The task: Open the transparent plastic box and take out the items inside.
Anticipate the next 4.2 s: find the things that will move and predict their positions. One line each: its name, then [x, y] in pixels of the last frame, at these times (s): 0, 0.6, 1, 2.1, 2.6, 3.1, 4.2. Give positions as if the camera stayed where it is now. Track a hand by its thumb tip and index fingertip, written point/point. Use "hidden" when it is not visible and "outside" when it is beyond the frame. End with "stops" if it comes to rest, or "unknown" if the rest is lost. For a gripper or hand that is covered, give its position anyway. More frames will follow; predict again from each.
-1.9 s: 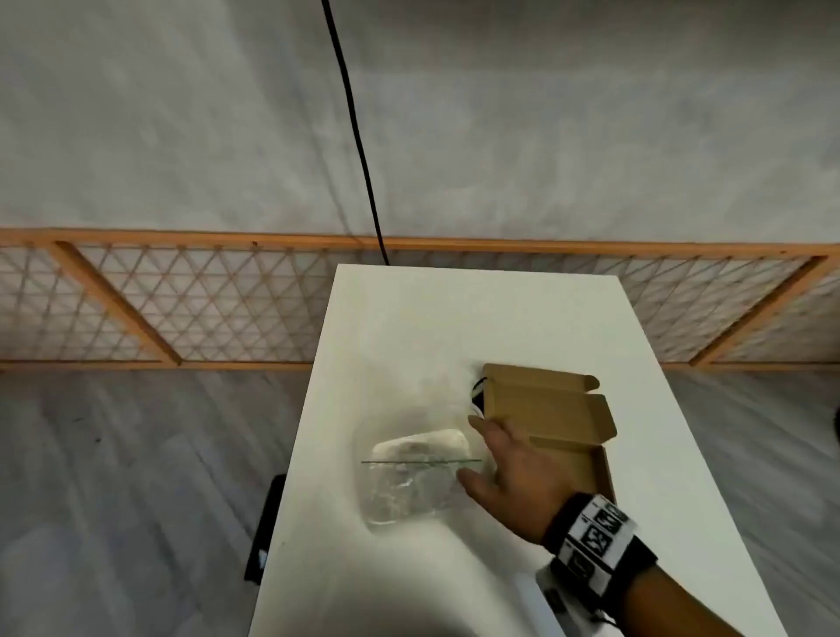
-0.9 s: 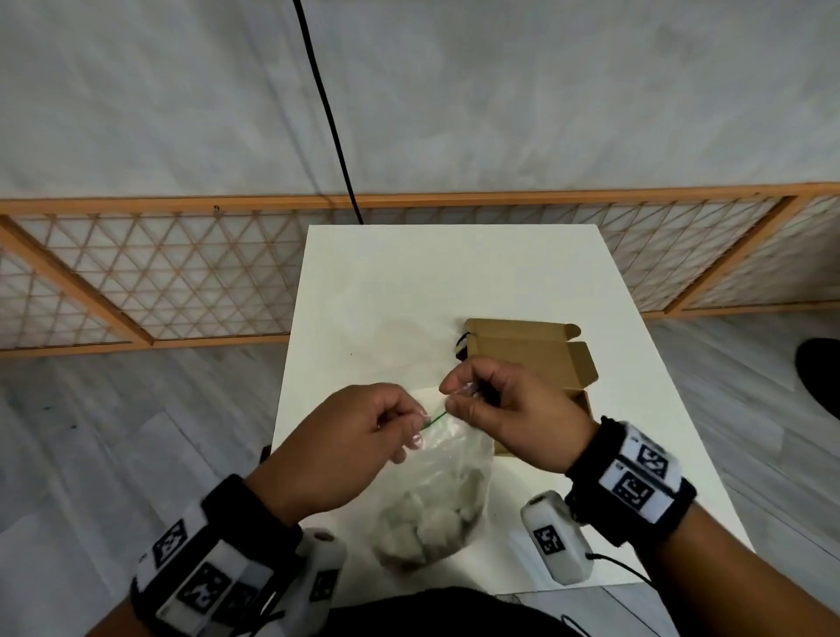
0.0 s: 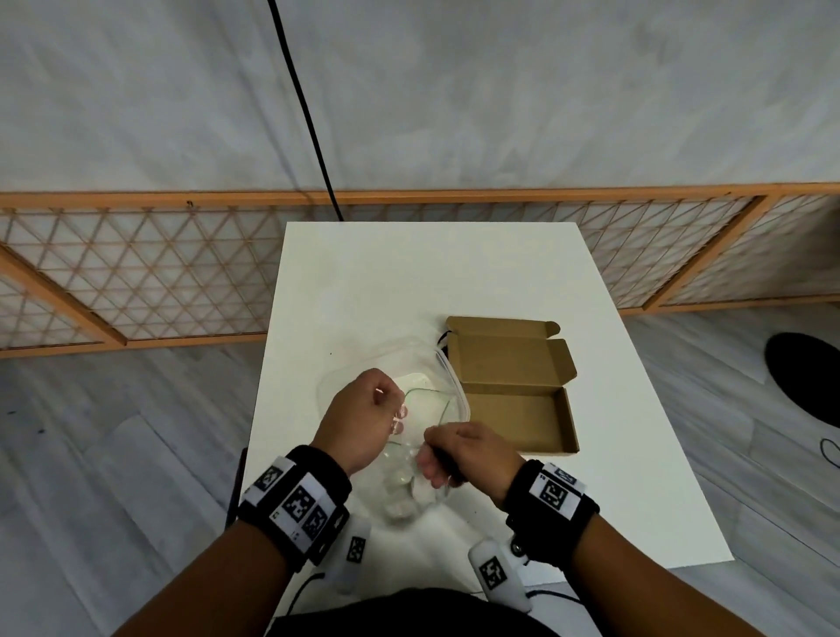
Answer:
clear zip bag of tea bags: [412, 473] [416, 461] [404, 459] [386, 400] [410, 388] [391, 395] [388, 463]
left hand: [396, 394]/[398, 401] [386, 425]/[390, 410] [382, 419]/[378, 433] [340, 364]/[380, 368] [367, 368]/[370, 388] [343, 360]/[366, 370] [362, 417]/[371, 436]
right hand: [429, 433]/[421, 464] [452, 407]/[448, 411] [445, 416]/[431, 369] [418, 403]/[435, 386] [452, 341]/[419, 353] [437, 373]/[435, 396] [421, 450]/[432, 444]

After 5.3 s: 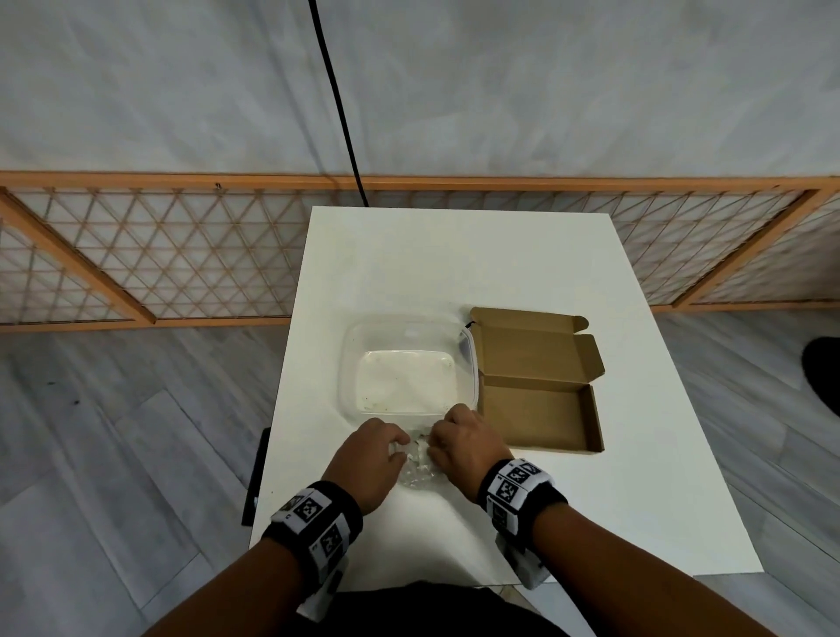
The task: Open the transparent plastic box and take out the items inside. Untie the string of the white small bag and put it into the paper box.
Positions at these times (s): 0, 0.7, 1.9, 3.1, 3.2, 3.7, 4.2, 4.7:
white tea bag: hidden [452, 410] [413, 406] [386, 399] [386, 400] [421, 434] [439, 415] [444, 401]
left hand: [404, 447]/[409, 435] [410, 435]/[408, 403] [410, 392]/[417, 393] [385, 393]/[396, 393] [384, 397]/[395, 399] [422, 445]/[430, 441] [442, 413]/[450, 411] [445, 396]/[455, 394]
right hand: [430, 447]/[433, 442] [459, 402]/[461, 405] [429, 400]/[423, 398] [457, 413]/[461, 425] [460, 403]/[465, 415] [471, 377]/[470, 390] [481, 345]/[479, 359] [496, 328]/[495, 343]

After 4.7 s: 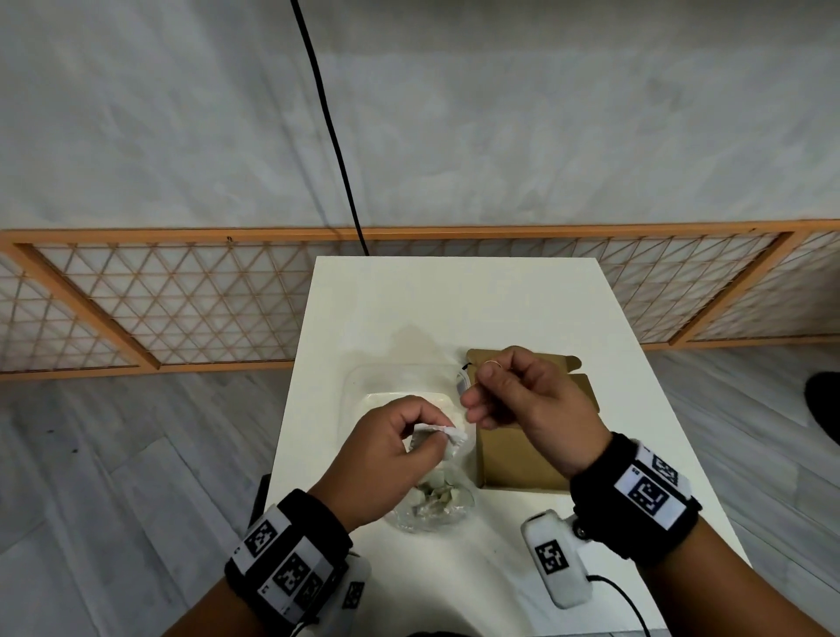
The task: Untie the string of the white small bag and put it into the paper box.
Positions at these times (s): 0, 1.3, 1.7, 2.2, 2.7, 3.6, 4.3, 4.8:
white tea bag: [438, 440] [442, 428] [415, 432] [379, 446] [391, 451] [418, 420] [439, 460] [428, 426]
white tea bag: hidden hidden hidden hidden [446, 435] [457, 430] [473, 359] [449, 381]
left hand: [440, 435]/[449, 433] [429, 415]/[439, 404] [409, 421]/[416, 406] [381, 434]/[386, 424] [383, 448]/[395, 442] [416, 412]/[429, 407] [435, 446]/[449, 442] [425, 407]/[432, 394]
right hand: [485, 369]/[484, 384] [453, 398]/[449, 405] [434, 406]/[425, 409] [431, 477]/[437, 466] [458, 434]/[465, 434] [447, 434]/[446, 437] [473, 355]/[478, 349] [450, 379]/[461, 376]

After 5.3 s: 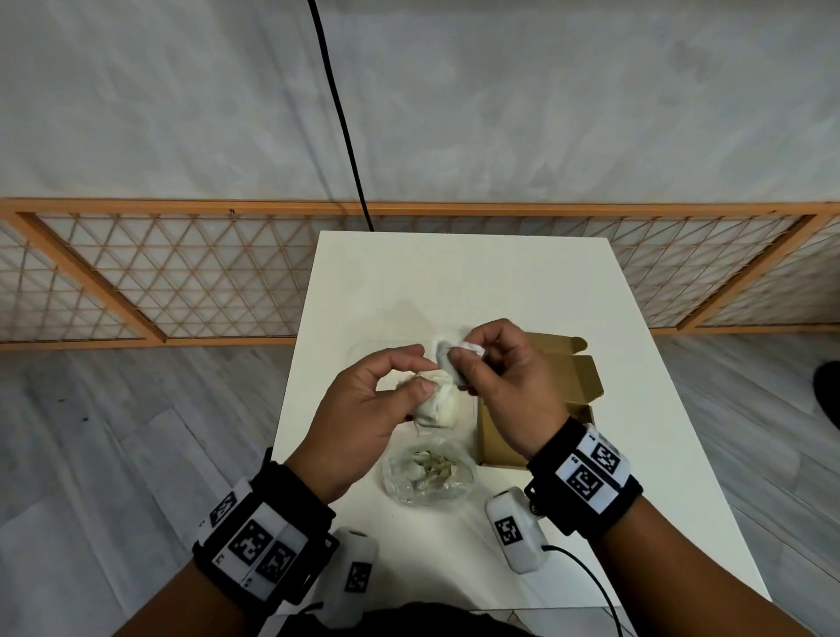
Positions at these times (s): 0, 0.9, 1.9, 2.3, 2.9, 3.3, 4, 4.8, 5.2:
white tea bag: [436, 401] [390, 415] [412, 469] [423, 458] [422, 456] [445, 431] [524, 368] [490, 417] [494, 398]
white tea bag: hidden hidden [445, 441] [438, 428] [428, 418] hidden hidden hidden hidden
left hand: [426, 384]/[434, 372] [384, 401]/[391, 390] [412, 458]/[416, 452] [423, 443]/[429, 440] [425, 446]/[428, 403] [443, 417]/[436, 388] [433, 420]/[429, 402] [397, 487]/[392, 472] [391, 489]/[386, 474]
right hand: [460, 354]/[470, 354] [420, 460]/[430, 469] [459, 433]/[454, 433] [455, 418]/[449, 421] [432, 417]/[430, 407] [456, 416]/[454, 416] [535, 369]/[538, 361] [498, 409]/[497, 408] [503, 394]/[513, 396]

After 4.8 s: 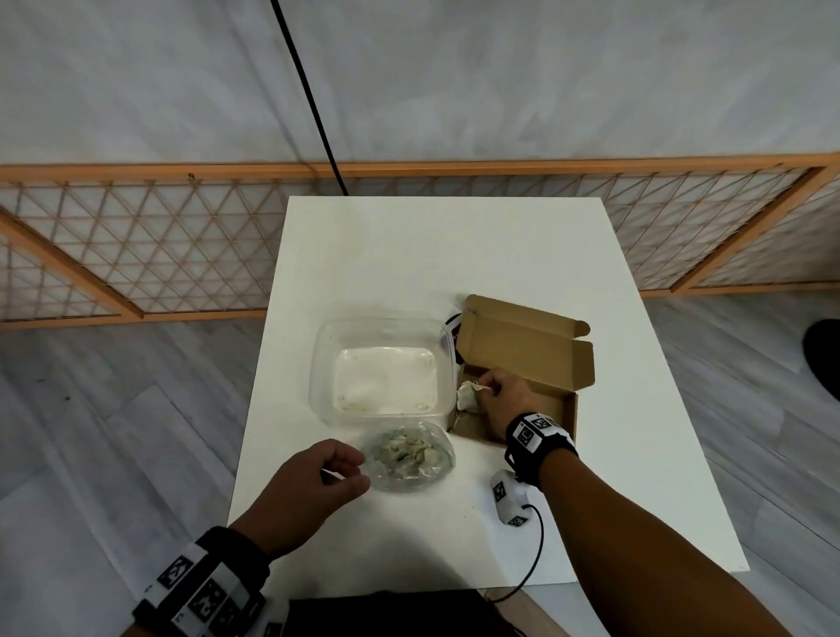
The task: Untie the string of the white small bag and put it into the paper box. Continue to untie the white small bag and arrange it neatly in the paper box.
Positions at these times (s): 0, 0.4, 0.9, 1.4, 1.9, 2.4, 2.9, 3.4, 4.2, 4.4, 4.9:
brown cardboard box: [522, 369] [525, 368] [533, 365] [534, 377] [523, 418] stops
white tea bag: [470, 397] [475, 376] [476, 373] [483, 374] [483, 374] [476, 436] [482, 430] [489, 430] [486, 443] stops
left hand: [366, 480]/[361, 464] [359, 482]/[354, 466] [360, 476]/[357, 463] [369, 467]/[371, 460] [379, 464]/[387, 452] [375, 471]/[380, 460] [376, 472]/[378, 464] [377, 476]/[379, 468] [381, 477]/[384, 468] [381, 474]/[382, 456] [399, 463]/[392, 434]
right hand: [478, 388]/[478, 387] [484, 372]/[495, 374] [488, 370]/[495, 370] [479, 440]/[476, 426] [496, 503]/[488, 494] [475, 441]/[482, 436] [494, 418]/[508, 427] [511, 434]/[521, 432] [433, 450]/[429, 448] [431, 463]/[423, 451] [432, 421]/[431, 426]

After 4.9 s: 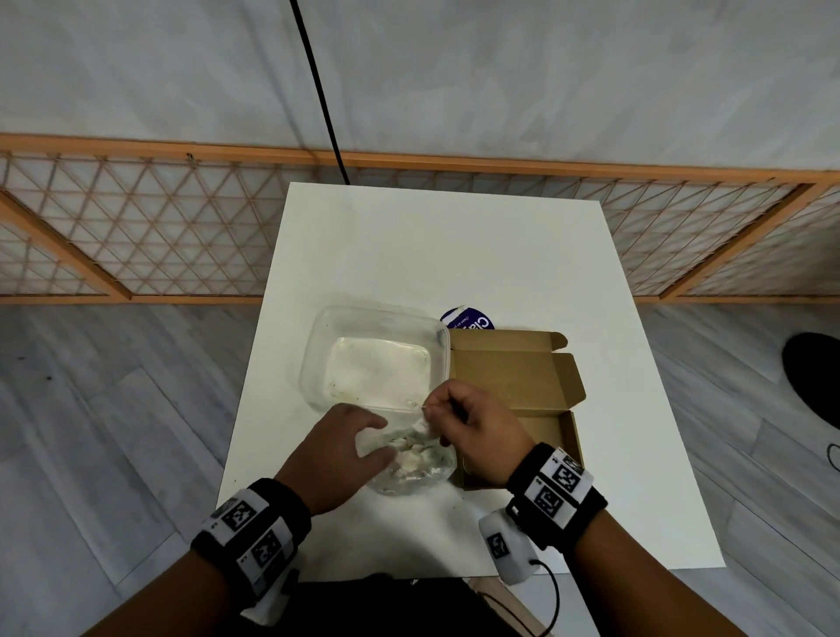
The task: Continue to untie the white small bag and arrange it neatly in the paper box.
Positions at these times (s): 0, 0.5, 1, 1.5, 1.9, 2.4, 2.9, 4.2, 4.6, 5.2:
white tea bag: [424, 427] [444, 417] [455, 403] [501, 342] [462, 379] [459, 411] [443, 391] [424, 468] [443, 468] [462, 389]
white tea bag: hidden hidden hidden [415, 425] [444, 428] [379, 356] [407, 393] [415, 386] [404, 386] [424, 421]
left hand: [395, 450]/[388, 422] [417, 441]/[422, 440] [447, 450]/[447, 399] [432, 416]/[429, 404] [442, 413]/[448, 415] [375, 332]/[379, 318] [400, 369]/[427, 370] [417, 373]/[404, 381] [404, 372]/[402, 371] [419, 421]/[408, 427]
right hand: [430, 410]/[428, 415] [443, 386]/[443, 394] [453, 364]/[447, 374] [509, 309]/[505, 320] [467, 356]/[458, 361] [458, 376]/[456, 380] [435, 375]/[457, 318] [414, 464]/[428, 443] [431, 472]/[436, 471] [464, 399]/[461, 406]

